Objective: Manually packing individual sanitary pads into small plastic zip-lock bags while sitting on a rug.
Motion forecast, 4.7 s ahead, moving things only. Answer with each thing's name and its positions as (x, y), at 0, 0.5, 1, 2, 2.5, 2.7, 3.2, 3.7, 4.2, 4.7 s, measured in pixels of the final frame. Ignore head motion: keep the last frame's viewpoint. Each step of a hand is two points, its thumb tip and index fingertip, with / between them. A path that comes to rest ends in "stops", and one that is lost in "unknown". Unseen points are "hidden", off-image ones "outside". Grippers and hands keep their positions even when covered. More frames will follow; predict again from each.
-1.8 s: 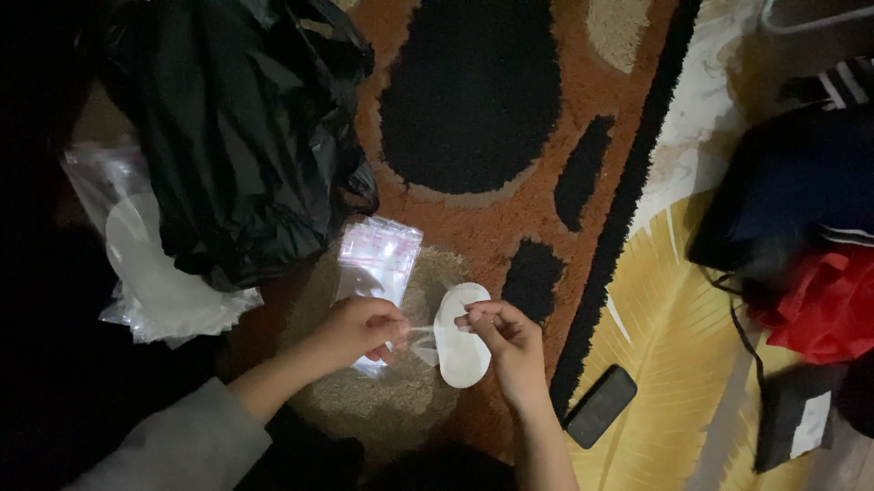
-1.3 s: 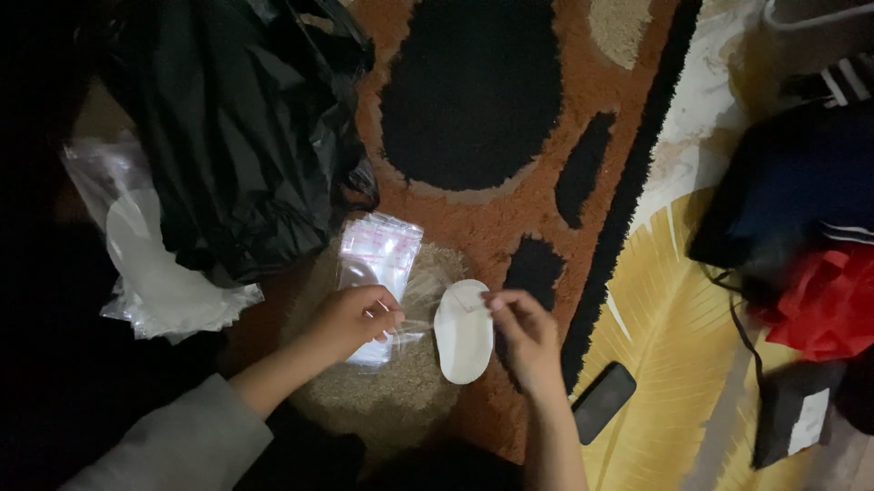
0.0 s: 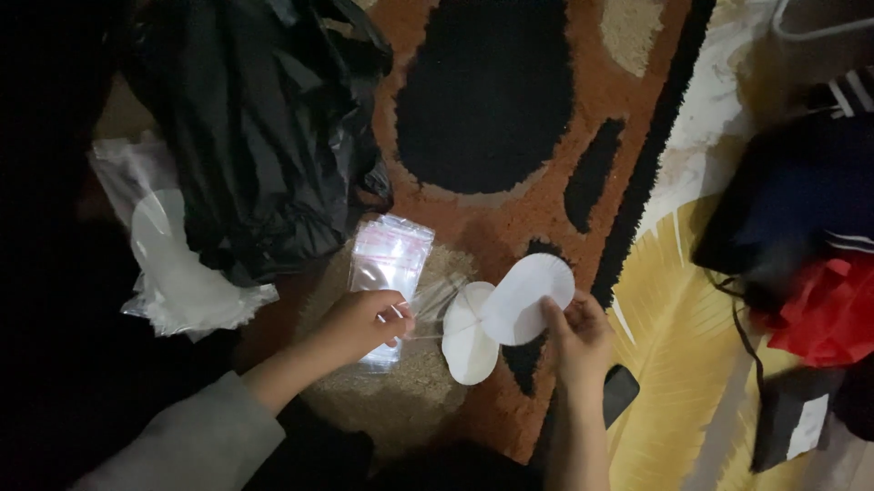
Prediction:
clear plastic bag: (423, 314) (422, 326) (422, 325) (397, 343) (397, 324) stops
white oval pad: (527, 299) (509, 290) (493, 295) (449, 330) (443, 314) stops
left hand: (406, 328)/(412, 318) (409, 339)/(412, 334) (412, 336)/(414, 331) (402, 328)/(402, 328) (406, 315)/(400, 317) (403, 313)/(396, 316) stops
right hand: (543, 302)/(553, 291) (528, 297)/(536, 287) (515, 303)/(525, 288) (496, 327)/(486, 290) (634, 435)/(626, 441) (614, 424)/(606, 429) (611, 418)/(604, 426) (601, 423)/(601, 424) (611, 423)/(603, 425) (615, 420)/(607, 426)

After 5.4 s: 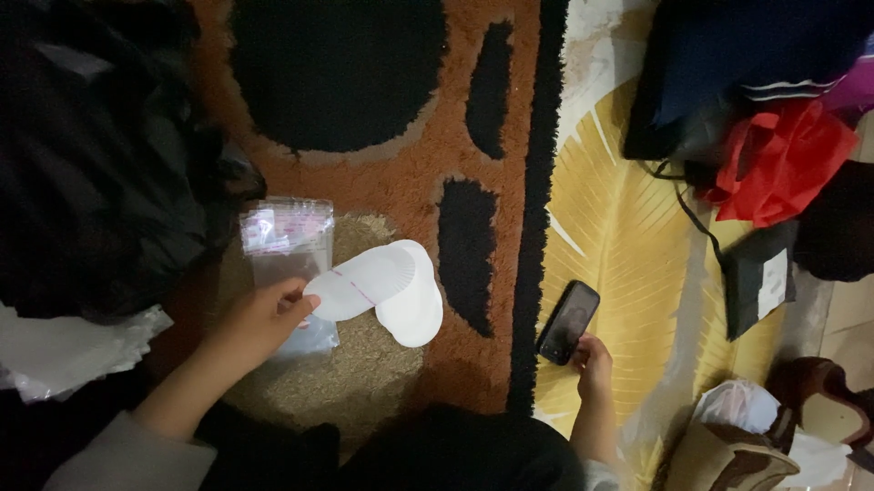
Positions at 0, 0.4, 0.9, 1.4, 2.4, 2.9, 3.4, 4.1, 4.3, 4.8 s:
clear plastic bag: (310, 307) (310, 303) (325, 315) (321, 334) (332, 335) (339, 339) (347, 342) (342, 339) stops
white oval pad: (359, 282) (359, 279) (373, 296) (361, 322) (342, 331) (334, 339) (338, 344) (337, 340) (340, 338) (332, 343)
left hand: (315, 302)/(311, 298) (315, 297)/(316, 301) (327, 312)/(332, 314) (323, 323)/(325, 326) (323, 321)/(333, 327) (324, 315)/(328, 319) (317, 319)/(331, 331) (321, 320)/(335, 334) (320, 317)/(337, 329) (323, 316)/(340, 312)
right hand: (582, 341)/(577, 338) (663, 343)/(655, 342) (421, 289)/(432, 251) (401, 293)/(391, 299) (382, 299)/(373, 302) (375, 306)/(363, 303) (369, 317)/(359, 307) (371, 307)/(365, 302) (371, 321)/(363, 306) (351, 333)/(346, 307)

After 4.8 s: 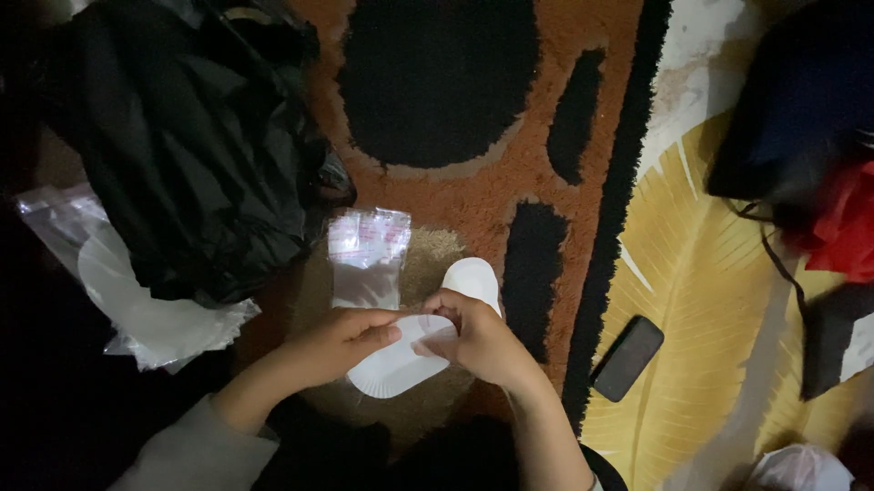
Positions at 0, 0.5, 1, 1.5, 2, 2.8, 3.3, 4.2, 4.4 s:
clear plastic bag: (410, 351) (401, 357) (397, 357) (418, 331) (421, 335) (417, 329) (415, 327) (416, 327) (413, 285)
white oval pad: (402, 355) (389, 364) (381, 364) (404, 336) (403, 340) (400, 333) (397, 328) (404, 331) (401, 298)
left hand: (397, 328)/(410, 325) (397, 326)/(408, 314) (403, 330)/(409, 307) (371, 290)/(379, 282) (376, 298)/(384, 288) (377, 311)/(382, 304) (369, 304)/(375, 297) (380, 325)/(386, 316) (374, 301)/(376, 291)
right hand: (420, 347)/(417, 321) (428, 349)/(415, 319) (435, 338)/(421, 315) (457, 314)/(448, 310) (450, 319)/(447, 304) (454, 311)/(443, 295) (461, 284)/(461, 270) (459, 285)/(462, 265) (463, 288)/(484, 238)

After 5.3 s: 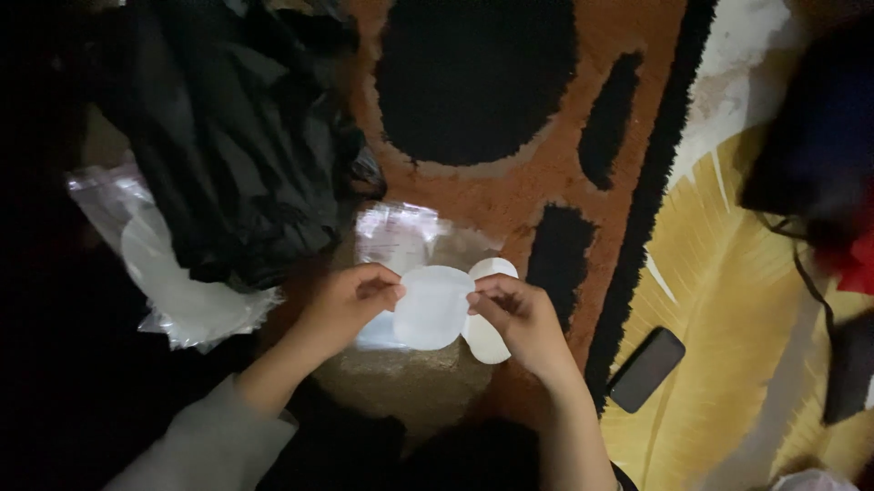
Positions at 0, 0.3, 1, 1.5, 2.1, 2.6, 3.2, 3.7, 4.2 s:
clear plastic bag: (434, 296) (434, 289) (153, 265) (140, 294) (154, 266) (141, 253) stops
white oval pad: (433, 308) (433, 298) (197, 286) (161, 313) (180, 288) (153, 263) (154, 258) (158, 272) (158, 272)
left hand: (399, 295)/(403, 283) (400, 295)/(405, 278) (138, 326)/(82, 259) (112, 313)/(94, 264) (153, 268)/(131, 239) (208, 306)/(200, 292) (204, 309)/(208, 266) (339, 351)/(327, 353) (366, 280)/(342, 288)
right hand: (468, 298)/(465, 290) (473, 299)/(468, 289) (511, 302)/(518, 272) (528, 310)/(541, 263) (526, 307)/(538, 260) (526, 308)/(536, 260) (525, 306)/(534, 258) (515, 302)/(519, 261) (490, 301)/(490, 277)

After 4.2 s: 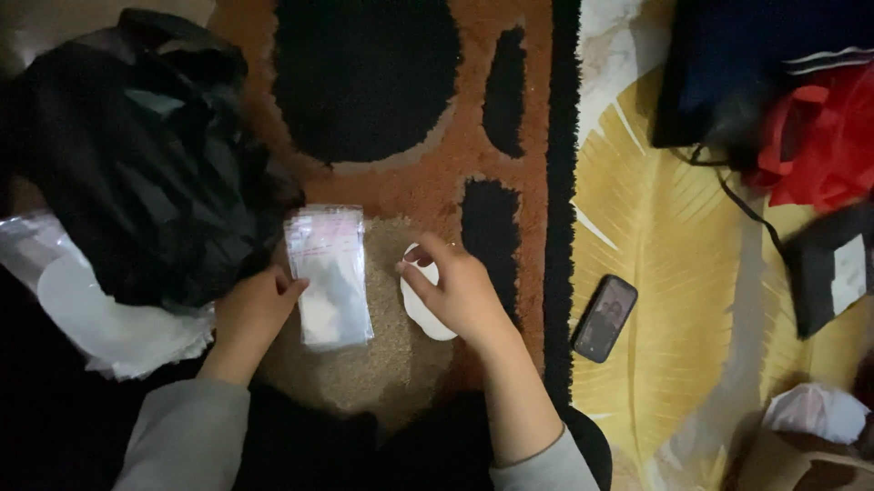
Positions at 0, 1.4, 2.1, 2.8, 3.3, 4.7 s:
clear plastic bag: (329, 277) (329, 272) (328, 271) (359, 293) (356, 285) (354, 279)
left hand: (304, 281)/(285, 294) (301, 277)/(295, 282) (323, 286)/(324, 273) (336, 303)/(347, 299) (337, 300)/(341, 300) (337, 288)/(343, 285)
right hand: (402, 267)/(401, 246) (397, 273)/(392, 250) (389, 266)/(394, 239) (403, 261)/(401, 259) (394, 264)/(394, 260) (375, 282)/(374, 267)

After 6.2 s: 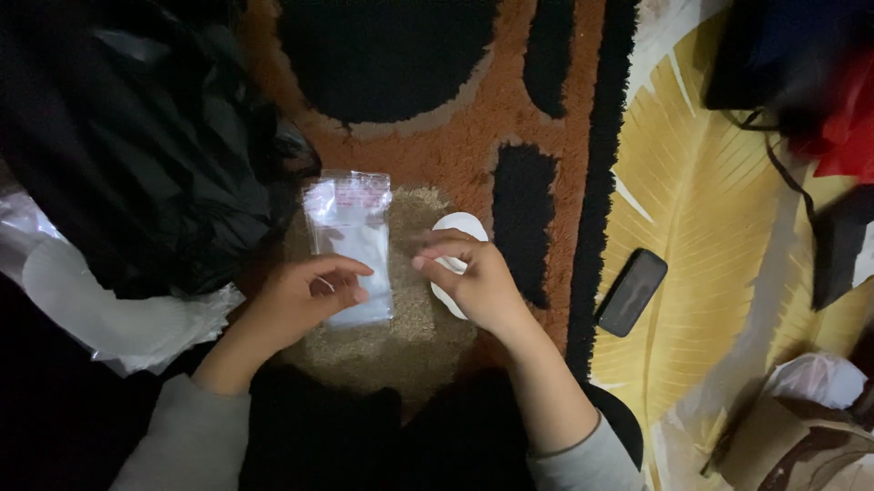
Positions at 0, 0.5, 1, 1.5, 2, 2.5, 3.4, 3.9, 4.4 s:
white oval pad: (460, 266) (460, 266) (460, 266) (460, 266) (460, 266) (460, 266) (460, 266) (462, 266) (480, 249)
left hand: (366, 291)/(368, 276) (352, 283)/(353, 278) (349, 278)/(352, 273) (347, 283)/(351, 276) (362, 288)/(372, 285) (358, 291)/(359, 280) stops
right hand: (411, 263)/(413, 259) (423, 250)/(427, 251) (435, 234)/(435, 251) (437, 235)/(436, 248) (430, 253)/(431, 249) (434, 251)/(428, 246) (479, 241)/(492, 216) (489, 247)/(492, 226) (519, 230)/(521, 224)

